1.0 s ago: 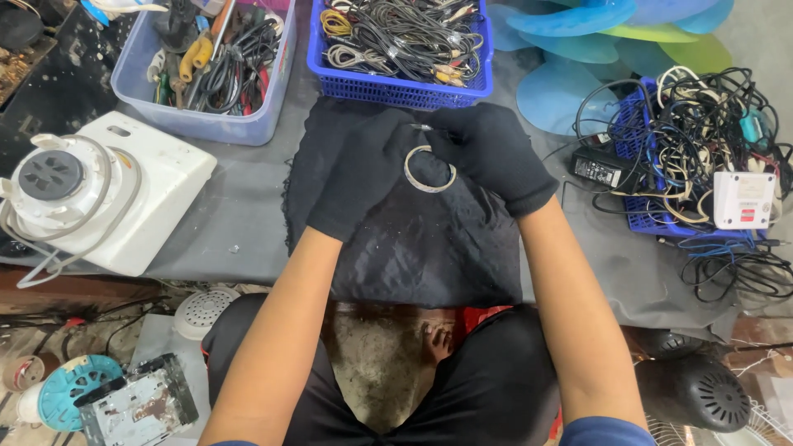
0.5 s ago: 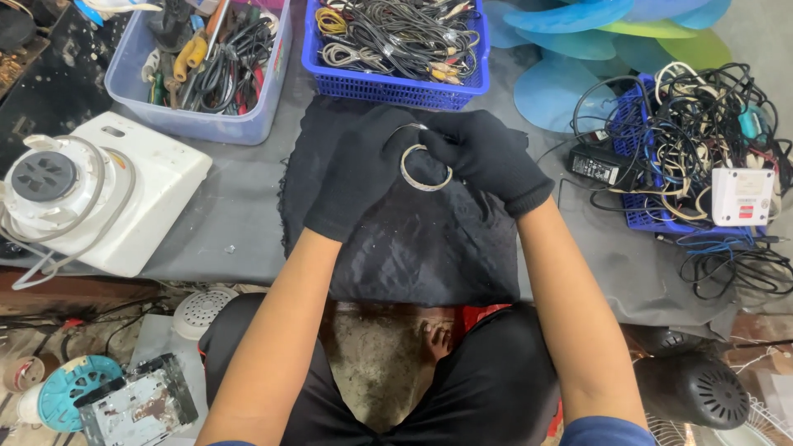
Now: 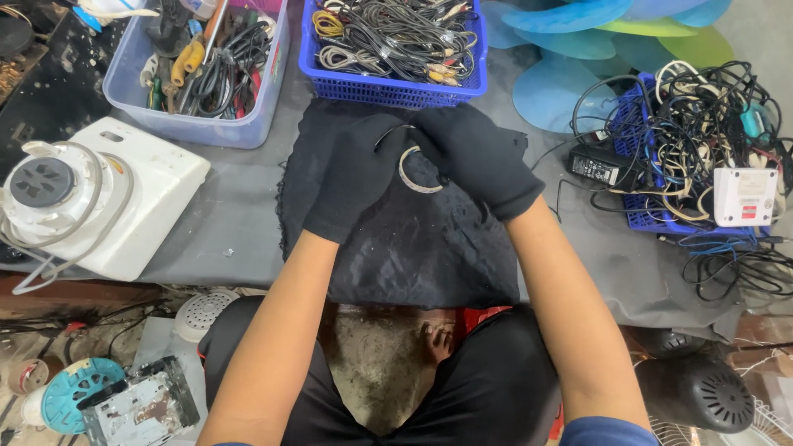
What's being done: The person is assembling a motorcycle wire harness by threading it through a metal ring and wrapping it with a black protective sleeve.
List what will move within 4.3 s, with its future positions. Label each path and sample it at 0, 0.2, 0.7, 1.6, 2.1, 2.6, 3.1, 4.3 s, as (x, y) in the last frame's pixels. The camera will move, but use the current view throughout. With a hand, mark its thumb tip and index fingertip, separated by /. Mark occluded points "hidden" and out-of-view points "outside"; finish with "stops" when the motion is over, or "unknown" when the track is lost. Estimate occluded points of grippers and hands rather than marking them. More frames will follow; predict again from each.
coiled black cable bundle: (404, 126) (396, 124) (401, 122) (365, 34) (360, 31) (383, 30) stops
left hand: (414, 124)/(410, 126) (399, 121)/(394, 146) (415, 125)/(415, 113) (348, 85)/(318, 43) (359, 95)/(349, 56) (371, 91)/(366, 44) (376, 92)/(371, 47) (391, 94)/(394, 53)
right hand: (403, 128)/(411, 127) (401, 138)/(407, 128) (419, 138)/(419, 130) (364, 27)/(358, 12) (356, 46)/(355, 31) (383, 77)/(381, 66) (385, 81)/(368, 65) (408, 100)/(408, 56)

